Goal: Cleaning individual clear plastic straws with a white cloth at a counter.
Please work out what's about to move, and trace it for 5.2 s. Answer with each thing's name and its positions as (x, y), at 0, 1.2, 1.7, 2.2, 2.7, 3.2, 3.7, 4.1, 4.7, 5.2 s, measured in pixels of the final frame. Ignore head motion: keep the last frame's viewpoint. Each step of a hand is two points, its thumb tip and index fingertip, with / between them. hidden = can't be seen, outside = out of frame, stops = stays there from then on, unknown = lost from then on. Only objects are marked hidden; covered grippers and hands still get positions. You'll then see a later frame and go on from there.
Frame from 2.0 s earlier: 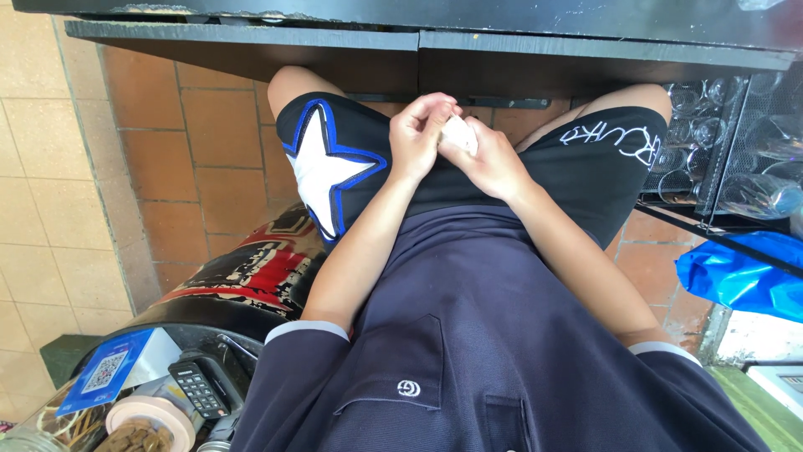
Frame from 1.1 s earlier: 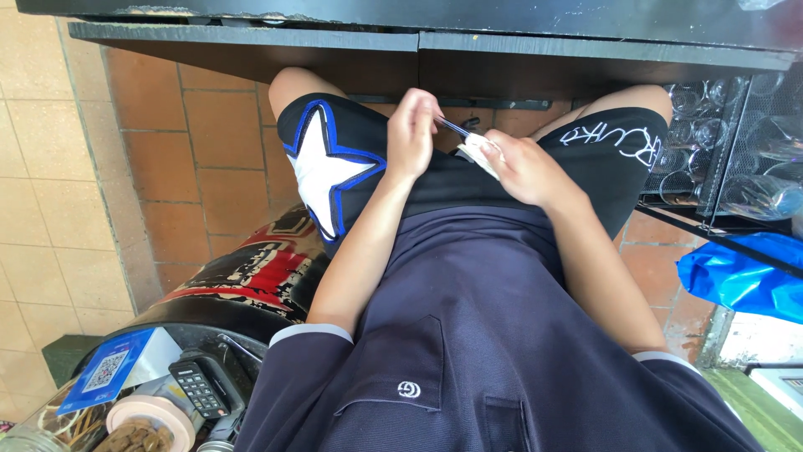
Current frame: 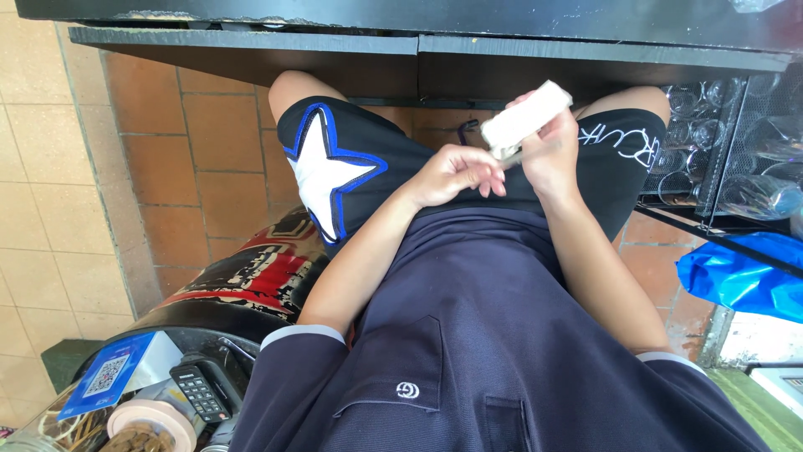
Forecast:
white cloth: (524, 118) (531, 108) (561, 111) (523, 106) (543, 115) (548, 102) (563, 103) (605, 92) (541, 98) (499, 122)
clear plastic straw: (512, 158) (526, 100) (530, 106) (533, 111) (541, 123) (531, 121) (532, 122) (536, 126) (513, 121) (517, 104)
left hand: (490, 170)/(503, 175) (481, 139)/(495, 143) (483, 142)/(495, 149) (492, 152)/(499, 153) (496, 159)/(501, 158) (493, 155)/(498, 155) (494, 154)/(494, 148) (489, 148)/(497, 148) (480, 143)/(487, 146) (477, 143)/(482, 149)
right hand: (518, 116)/(521, 100) (521, 128)/(513, 117) (627, 150)/(583, 88) (525, 118)/(525, 121) (546, 112)/(540, 98) (548, 97)/(539, 89) (562, 95)/(553, 100) (603, 80)/(590, 88) (540, 99)/(534, 90) (491, 121)/(485, 127)

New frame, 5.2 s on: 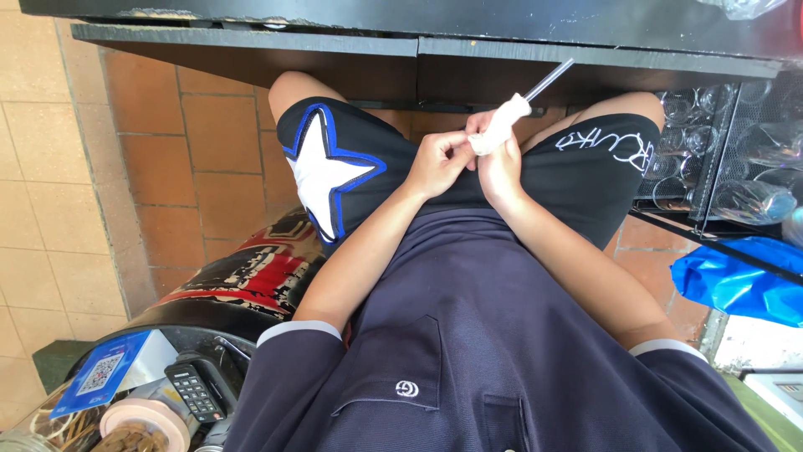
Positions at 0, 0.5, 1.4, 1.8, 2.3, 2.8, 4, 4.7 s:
white cloth: (499, 124) (550, 118) (518, 116) (500, 128) (466, 153) (460, 164) (460, 156) (456, 152)
clear plastic straw: (517, 107) (545, 116) (521, 102) (520, 94) (460, 117) (452, 131) stops
left hand: (477, 145)/(482, 151) (494, 154)/(499, 158) (487, 161)/(490, 162) (479, 155)/(480, 156) (441, 111)/(451, 89) (432, 105)/(433, 88) (434, 106)/(433, 90) (442, 112)/(441, 95)
right hand: (491, 123)/(486, 129) (549, 103)/(541, 110) (513, 108)/(504, 125) (482, 136)/(484, 143) (472, 146)/(465, 144) (460, 155)/(462, 159) (468, 146)/(475, 149) (460, 145)/(465, 145)

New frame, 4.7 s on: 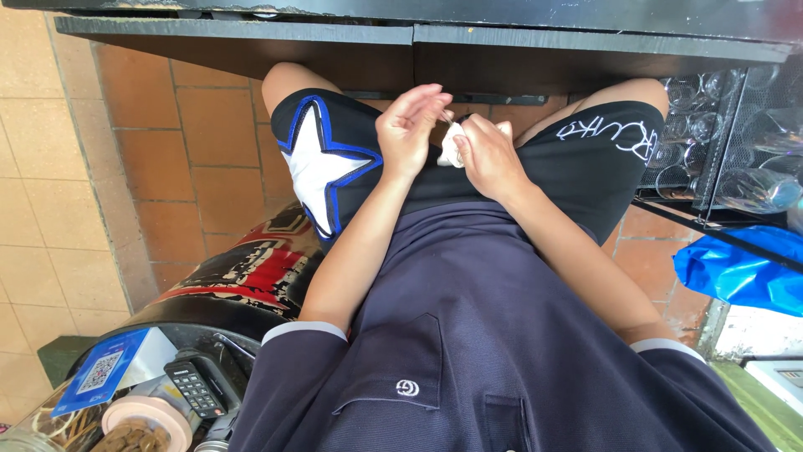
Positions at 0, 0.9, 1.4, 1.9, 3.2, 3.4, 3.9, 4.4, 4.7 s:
white cloth: (453, 144) (460, 149) (472, 145) (456, 139) (499, 103) (501, 112) (524, 120) (577, 96) (614, 80)
clear plastic straw: (448, 122) (458, 122) (453, 118) (447, 114) (511, 116) (521, 107) (533, 106) (536, 124) (542, 122)
left hand: (438, 104)/(436, 87) (454, 113)/(454, 93) (471, 125)/(474, 109) (438, 101)/(435, 88) (449, 116)/(445, 117) (467, 128)/(457, 128) (492, 145)/(496, 141) (495, 145)/(501, 149) (493, 149)/(497, 152)
right hand: (456, 138)/(462, 138) (464, 139)/(466, 141) (473, 132)/(474, 136) (459, 132)/(467, 136) (502, 114)/(506, 94) (513, 121)/(510, 94) (517, 116)/(511, 111) (575, 80)/(570, 85) (620, 63)/(611, 68)

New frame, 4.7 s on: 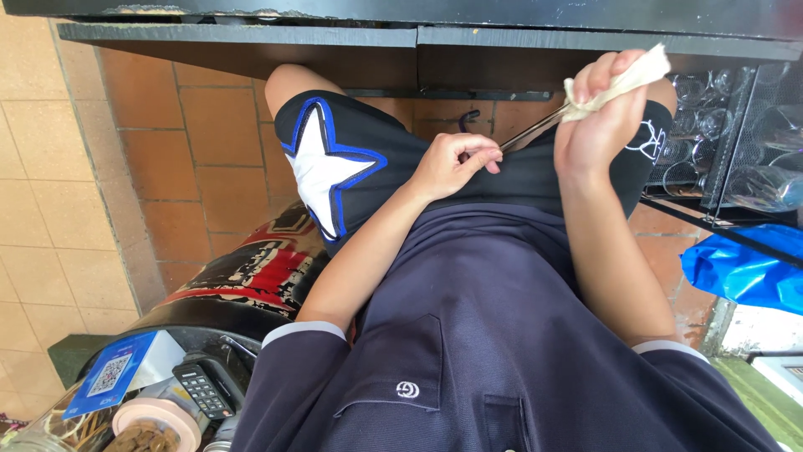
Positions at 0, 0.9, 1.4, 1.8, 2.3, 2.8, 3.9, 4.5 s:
white cloth: (617, 83) (519, 127) (567, 97) (619, 74) (557, 94) (497, 125) (659, 58) (495, 150)
clear plastic straw: (545, 126) (538, 100) (549, 108) (551, 117) (540, 101) (524, 90) (529, 79) outside
left hand: (496, 153)/(500, 156) (494, 151)/(500, 152) (499, 151)/(505, 155) (492, 151)/(502, 149) (484, 147)/(490, 140) (476, 142)/(477, 139) (467, 130)/(474, 127) (441, 12)/(440, 18)
right hand: (624, 66)/(615, 71) (522, 115)/(504, 128) (571, 79)/(561, 89) (627, 56)/(616, 62) (553, 84)/(549, 83) (497, 127)/(472, 119) (695, 44)/(672, 37) (503, 138)/(485, 134)

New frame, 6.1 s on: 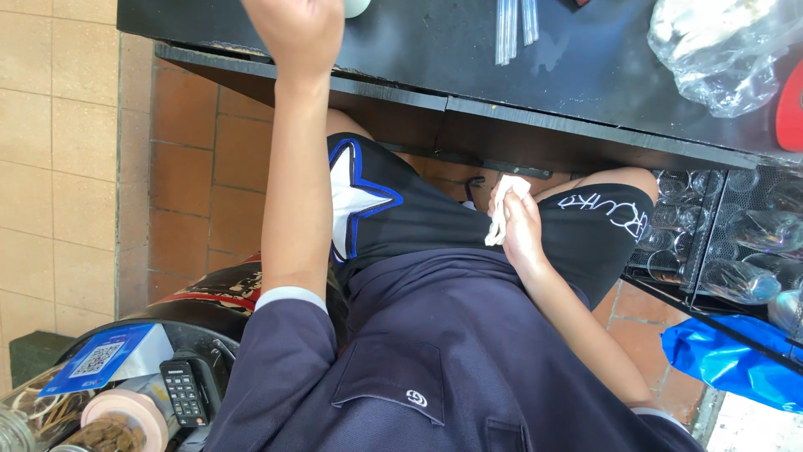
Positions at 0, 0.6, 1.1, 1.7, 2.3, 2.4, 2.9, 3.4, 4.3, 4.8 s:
white cloth: (504, 206) (518, 181) (517, 159) (515, 178) (570, 160) (565, 158) (515, 177) (569, 161) (537, 168) (571, 155)
clear plastic straw: hidden (522, 150) (515, 154) (535, 170) (536, 183) (534, 183) (535, 163) (530, 182) (540, 166) (530, 179)
left hand: outside (463, 172)/(459, 179) (485, 188)/(487, 185) (495, 197)/(490, 197) (500, 206)/(497, 223) (499, 206)/(495, 224) (494, 197)/(495, 213) (490, 197)/(492, 220) (496, 202)/(501, 203) (493, 203)/(497, 209)
right hand: (509, 190)/(498, 190) (529, 171)/(529, 172) (530, 182)/(528, 186) (524, 177)/(513, 164) (589, 146)/(569, 150) (589, 141)/(567, 148) (527, 162)/(506, 174) (592, 143)/(569, 151) (555, 148)/(537, 161) (592, 139)/(570, 149)

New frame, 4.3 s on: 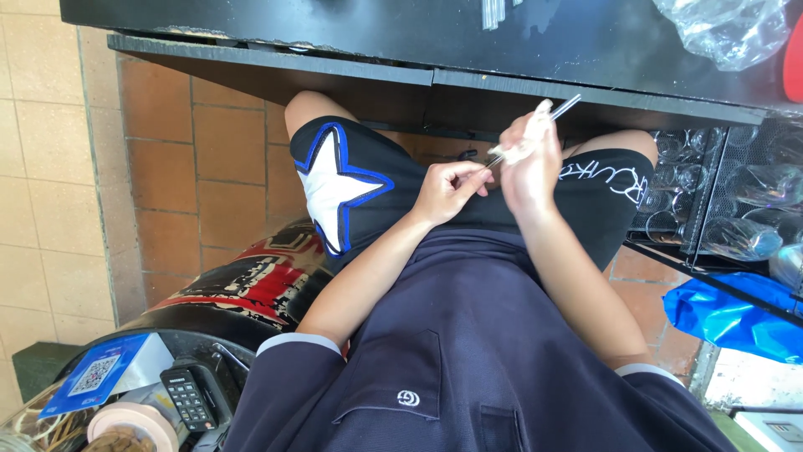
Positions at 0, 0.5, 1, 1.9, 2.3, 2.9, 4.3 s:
white cloth: (526, 136) (561, 119) (500, 154) (570, 129) (572, 131) (486, 158) (552, 126)
clear plastic straw: (529, 133) (520, 148) (528, 135) (529, 156) (521, 152) (520, 141) (509, 151)
left hand: (486, 175)/(492, 176) (483, 177)/(488, 183) (483, 176)/(488, 178) (491, 181)/(496, 186) (476, 171)/(476, 191) (461, 162)/(473, 181) (479, 171)/(483, 182)
right hand: (543, 113)/(525, 129) (582, 99)/(559, 113) (520, 138)/(501, 137) (589, 112)/(565, 126) (595, 118)/(569, 124) (498, 149)/(481, 153) (564, 118)/(537, 126)

